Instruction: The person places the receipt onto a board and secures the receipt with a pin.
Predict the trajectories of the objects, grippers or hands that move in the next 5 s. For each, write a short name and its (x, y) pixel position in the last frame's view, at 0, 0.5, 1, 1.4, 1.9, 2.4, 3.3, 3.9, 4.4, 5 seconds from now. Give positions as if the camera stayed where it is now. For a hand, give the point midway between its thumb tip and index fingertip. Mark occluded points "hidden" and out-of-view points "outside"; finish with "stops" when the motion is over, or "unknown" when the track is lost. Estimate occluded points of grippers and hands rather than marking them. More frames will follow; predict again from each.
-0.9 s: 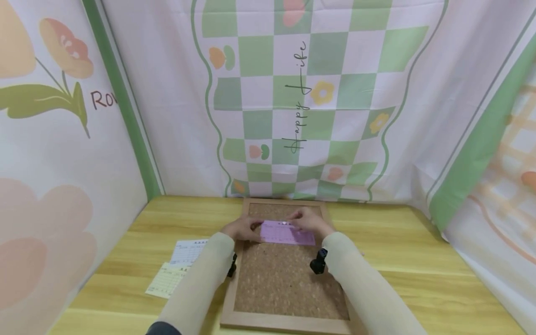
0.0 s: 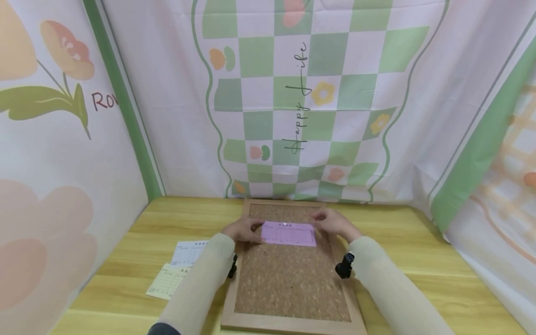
left hand: (277, 231) (277, 231) (277, 231) (277, 231) (277, 230) (274, 228) (254, 228) (235, 233) (217, 238) (198, 247)
right hand: (324, 220) (334, 227) (337, 228) stops

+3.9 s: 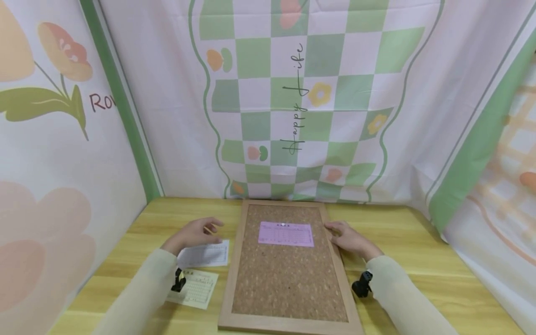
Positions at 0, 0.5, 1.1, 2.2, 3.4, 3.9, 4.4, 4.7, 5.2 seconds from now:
white paper receipt: (201, 255) (201, 255) (201, 255) (197, 255) (196, 254) (200, 252) (201, 247) (203, 243) (206, 239)
left hand: (233, 233) (215, 239) (196, 248) (194, 255) (191, 242) (190, 239) (190, 234) (191, 230) (195, 226)

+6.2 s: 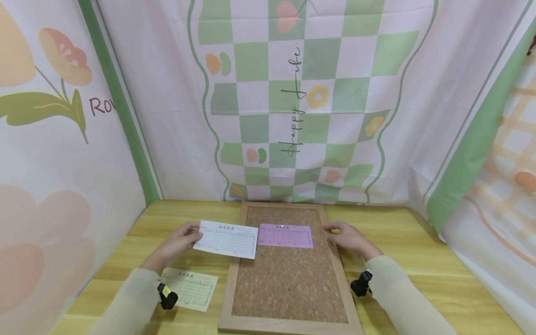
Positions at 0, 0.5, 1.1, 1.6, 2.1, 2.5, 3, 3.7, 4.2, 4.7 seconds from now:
white paper receipt: (226, 239) (232, 240) (243, 240) (253, 242) (263, 242) (267, 242) (275, 246) (280, 250) (283, 254) (284, 257)
left hand: (214, 229) (221, 230) (230, 230) (239, 232) (249, 233) (253, 234) (259, 236) (264, 241) (267, 246) (268, 249)
right hand: (336, 231) (337, 232) (331, 231) (323, 234) (313, 238) (311, 241) (315, 251) (320, 253) (324, 256) (325, 259)

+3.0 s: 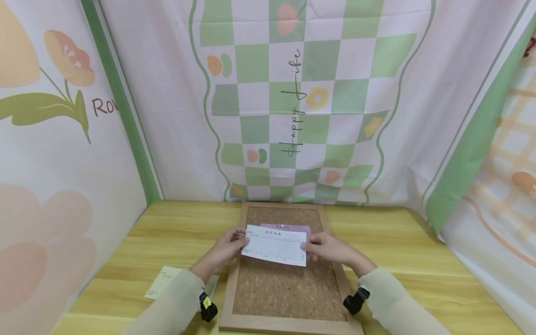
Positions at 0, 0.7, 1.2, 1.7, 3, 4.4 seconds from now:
white paper receipt: (275, 246) (280, 249) (283, 254) (284, 256) (286, 260) (287, 261)
left hand: (259, 236) (264, 241) (267, 245) (268, 249) (269, 254) (270, 257)
right hand: (315, 250) (320, 252) (324, 255) (325, 258) stops

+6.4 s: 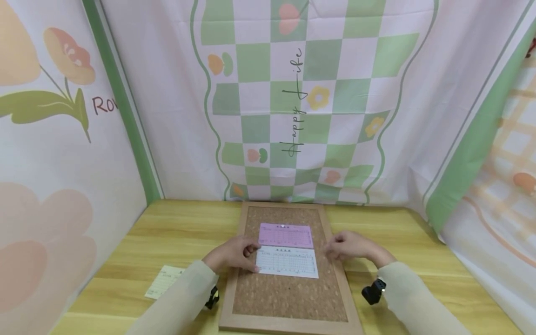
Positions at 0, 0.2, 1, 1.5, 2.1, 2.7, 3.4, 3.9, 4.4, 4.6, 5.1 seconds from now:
small silver thumbtack: hidden hidden hidden (361, 257) (359, 256) (358, 257) (358, 256) (357, 255) (355, 252) (353, 250) (347, 246)
right hand: (339, 251) (346, 250) (365, 248) (372, 253) (370, 254) (370, 257) (370, 255) (369, 254) (368, 251) (366, 249) (359, 246)

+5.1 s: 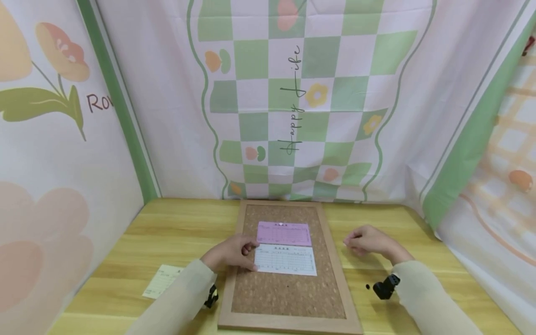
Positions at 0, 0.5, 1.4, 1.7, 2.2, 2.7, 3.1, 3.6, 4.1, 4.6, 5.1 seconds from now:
small silver thumbtack: (345, 244) (336, 244) (322, 244) (318, 244) (309, 244) (302, 243) (296, 244) (285, 244) (281, 245) stops
right hand: (357, 243) (349, 243) (334, 243) (330, 243) (321, 242) (314, 241) (309, 242) (298, 243) (293, 243) stops

